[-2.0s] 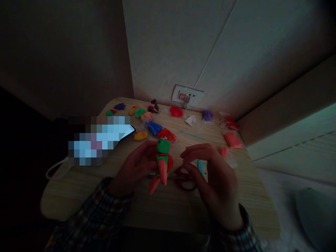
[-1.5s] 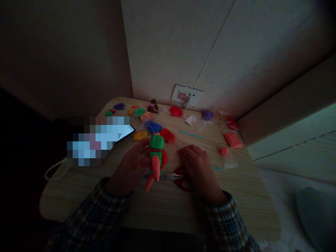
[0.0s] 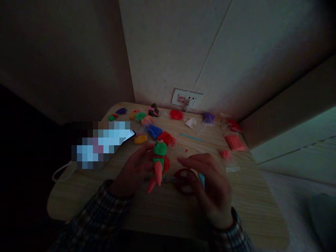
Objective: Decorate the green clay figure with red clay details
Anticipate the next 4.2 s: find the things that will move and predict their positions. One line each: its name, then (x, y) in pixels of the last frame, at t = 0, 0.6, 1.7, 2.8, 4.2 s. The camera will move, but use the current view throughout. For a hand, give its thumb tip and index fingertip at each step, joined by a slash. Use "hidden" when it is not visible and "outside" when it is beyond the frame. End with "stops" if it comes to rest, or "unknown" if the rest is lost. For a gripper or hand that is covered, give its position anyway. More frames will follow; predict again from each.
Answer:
green and pink clay figure: (160, 163) (175, 171) (199, 119) (186, 123) (186, 125)
left hand: (158, 164)/(161, 150) (172, 176)/(175, 157) unknown
right hand: (188, 172)/(177, 159) (182, 160)/(174, 157) (208, 103)/(197, 108) (191, 118)/(191, 114) (190, 121)/(191, 112)

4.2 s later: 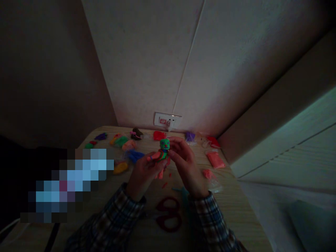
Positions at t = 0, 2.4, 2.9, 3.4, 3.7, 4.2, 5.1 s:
green and pink clay figure: (164, 155) (168, 159) (167, 158) (167, 158) (168, 158) (170, 158) (173, 158)
right hand: (167, 151)/(167, 142) (172, 151)/(168, 140) (171, 154)/(168, 144) (171, 153)/(169, 145) (171, 151)/(168, 144) (174, 150)/(171, 144) (176, 150)/(171, 142)

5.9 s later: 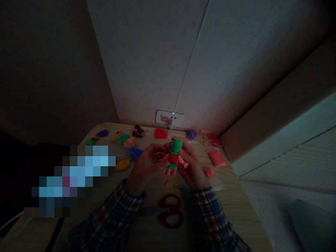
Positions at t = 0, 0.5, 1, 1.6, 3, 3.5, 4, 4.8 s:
green and pink clay figure: (174, 156) (170, 152) (165, 147) (168, 150) (170, 147) (173, 146) (174, 145) (173, 150)
left hand: (171, 161)/(167, 154) (170, 159)/(165, 150) (166, 156)/(160, 144) (170, 159)/(163, 148) (162, 152)/(163, 148) (160, 152)/(160, 154) (161, 153)/(159, 154) (168, 154)/(167, 150)
right hand: (178, 149)/(172, 142) (180, 147)/(175, 141) (175, 149)/(173, 139) (172, 149)/(169, 144) (173, 146)/(173, 141) (175, 143)/(175, 139) (178, 142)/(176, 139) (179, 145)/(172, 143)

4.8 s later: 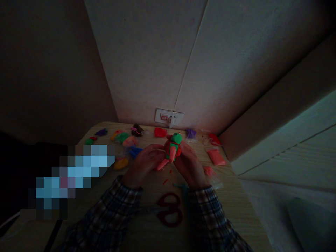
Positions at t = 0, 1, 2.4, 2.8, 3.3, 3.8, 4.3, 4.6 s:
green and pink clay figure: (172, 149) (152, 215) hidden (150, 198) (147, 209) (146, 213) (145, 218) (142, 220)
left hand: (167, 153)/(166, 150) (163, 153)/(159, 146) unknown
right hand: (178, 144)/(171, 142) (172, 145)/(169, 143) (182, 179)/(178, 179) (156, 192)/(156, 189) (163, 197)/(163, 198) (169, 212)/(156, 212) (169, 222)/(151, 216) (168, 227)/(147, 218)

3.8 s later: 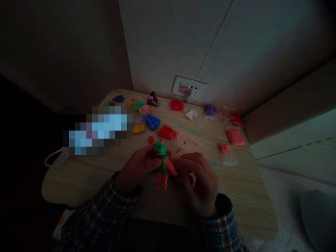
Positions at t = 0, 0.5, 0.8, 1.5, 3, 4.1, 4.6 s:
teal ball-tipped sculpting tool: (213, 165) (213, 165) (213, 165) (213, 165) (213, 165) (203, 158) (205, 161)
right hand: (183, 169)/(172, 165) (183, 175)/(167, 167) (183, 178)/(163, 167) (184, 180)/(165, 166) (185, 179)/(171, 170) (207, 159)/(205, 160) (209, 163)/(207, 164)

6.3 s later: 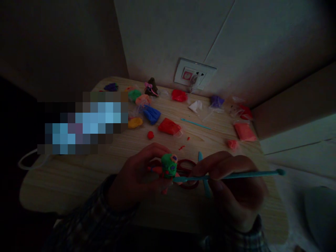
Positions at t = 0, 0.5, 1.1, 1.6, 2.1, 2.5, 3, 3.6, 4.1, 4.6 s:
right hand: (206, 180)/(213, 178) (204, 180)/(208, 180) (204, 176)/(209, 179) (207, 177)/(210, 181) (202, 176)/(204, 179) (204, 178)/(207, 182) (206, 183)/(209, 182) stops

